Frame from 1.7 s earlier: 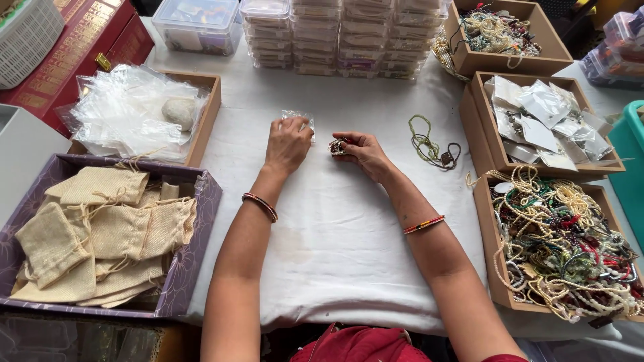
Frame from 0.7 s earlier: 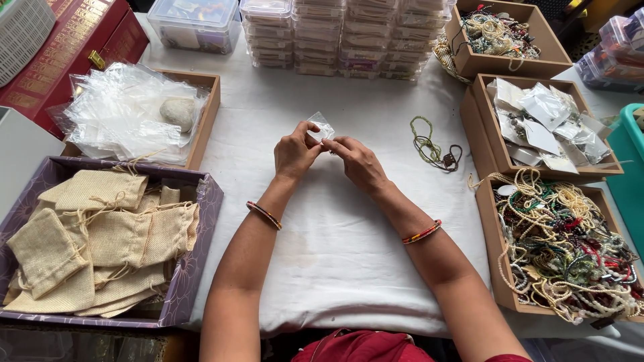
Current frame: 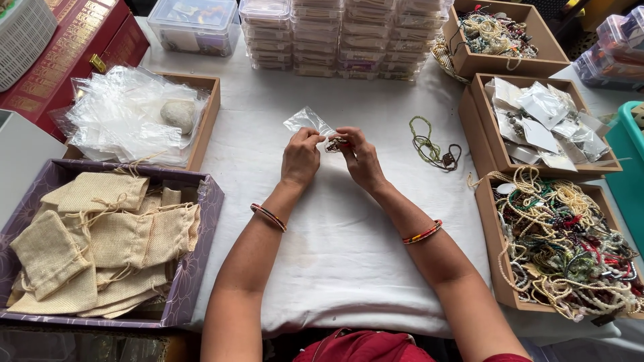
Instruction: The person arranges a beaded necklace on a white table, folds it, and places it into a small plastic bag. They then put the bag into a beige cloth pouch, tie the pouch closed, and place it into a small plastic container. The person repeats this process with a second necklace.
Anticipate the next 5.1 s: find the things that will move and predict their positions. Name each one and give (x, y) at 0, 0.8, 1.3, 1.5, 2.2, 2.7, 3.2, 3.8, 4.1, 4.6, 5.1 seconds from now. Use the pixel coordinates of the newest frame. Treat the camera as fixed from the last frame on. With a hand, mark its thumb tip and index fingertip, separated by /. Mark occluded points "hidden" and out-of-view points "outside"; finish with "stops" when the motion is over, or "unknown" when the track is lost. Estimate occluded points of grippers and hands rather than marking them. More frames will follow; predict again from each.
small clear plastic zip bag: (308, 125) (326, 144) (325, 142) (324, 138) (328, 138) (333, 141) (336, 137) (329, 139) (341, 141) (344, 134) (345, 158)
dark and white beaded necklace with red tassel: (335, 143) (332, 143) (321, 149) (326, 150) (342, 144) (333, 143) (331, 145) (326, 142) (341, 154) (341, 147) (344, 151)
left hand: (313, 144)/(322, 137) (323, 153)/(327, 148) (322, 157)/(326, 143) (322, 157)/(329, 144) (334, 155)/(341, 137) (331, 151)/(333, 135) (330, 148)/(333, 130) (319, 142)/(331, 133) (325, 135)/(315, 114) (351, 156)/(320, 108) (332, 139)/(335, 125)
right hand: (339, 146)/(334, 133) (340, 143)/(338, 141) (330, 156)/(327, 153) (337, 154)/(331, 152) (344, 143)/(347, 137) (343, 142)/(345, 136) (341, 142)/(349, 133) (336, 148)/(333, 138) (347, 137)/(349, 134) (351, 131)/(353, 129) (377, 127)/(391, 120)

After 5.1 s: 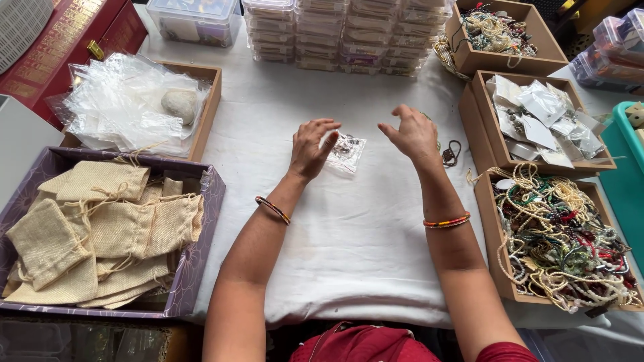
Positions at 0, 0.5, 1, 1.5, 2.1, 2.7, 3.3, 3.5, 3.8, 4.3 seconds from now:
small clear plastic zip bag: (345, 154) (336, 143) (340, 138) (342, 141) (330, 153) (340, 150) stops
dark and white beaded necklace with red tassel: (344, 147) (335, 137) (339, 131) (338, 157) (339, 150) (339, 143) stops
beige cloth drawstring pouch: (103, 182) (103, 182) (103, 182) (103, 182) (103, 182) (103, 182) (103, 182) (103, 182) (122, 184) (37, 135)
left hand: (333, 134)/(335, 120) (348, 150)/(333, 121) (335, 154)/(339, 137) (337, 139)/(336, 137) (291, 117)/(306, 114) (338, 141)/(328, 109) (280, 121)/(272, 95) (174, 147)/(150, 133) (122, 182)/(104, 165) (83, 151)/(74, 161)
right hand: (377, 122)/(391, 116) (342, 150)/(343, 127) (347, 158)/(345, 137) (350, 146)/(349, 140) (331, 180)/(331, 135) (345, 167)/(346, 140) (344, 166)/(345, 138) (345, 164)/(346, 139) (344, 165)/(346, 141) (339, 174)/(335, 148)

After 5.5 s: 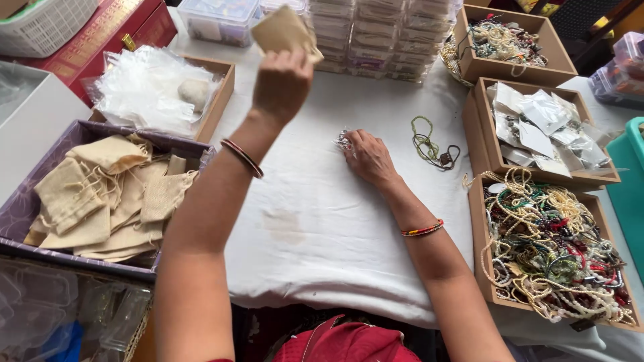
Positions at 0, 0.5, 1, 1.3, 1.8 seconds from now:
dark and white beaded necklace with red tassel: (344, 140) (350, 143) (356, 145) (344, 141) (346, 145)
beige cloth drawstring pouch: (286, 36) (331, 119) (321, 116) (325, 120) (320, 118)
left hand: (306, 69)/(300, 68) (334, 138)/(340, 131) (325, 134)/(332, 124) (329, 142)/(339, 133) (333, 144)/(344, 133)
right hand: (345, 152)/(347, 140) (338, 154)/(339, 134) (355, 146)/(368, 126) (345, 145)/(349, 138) (343, 140)/(352, 130)

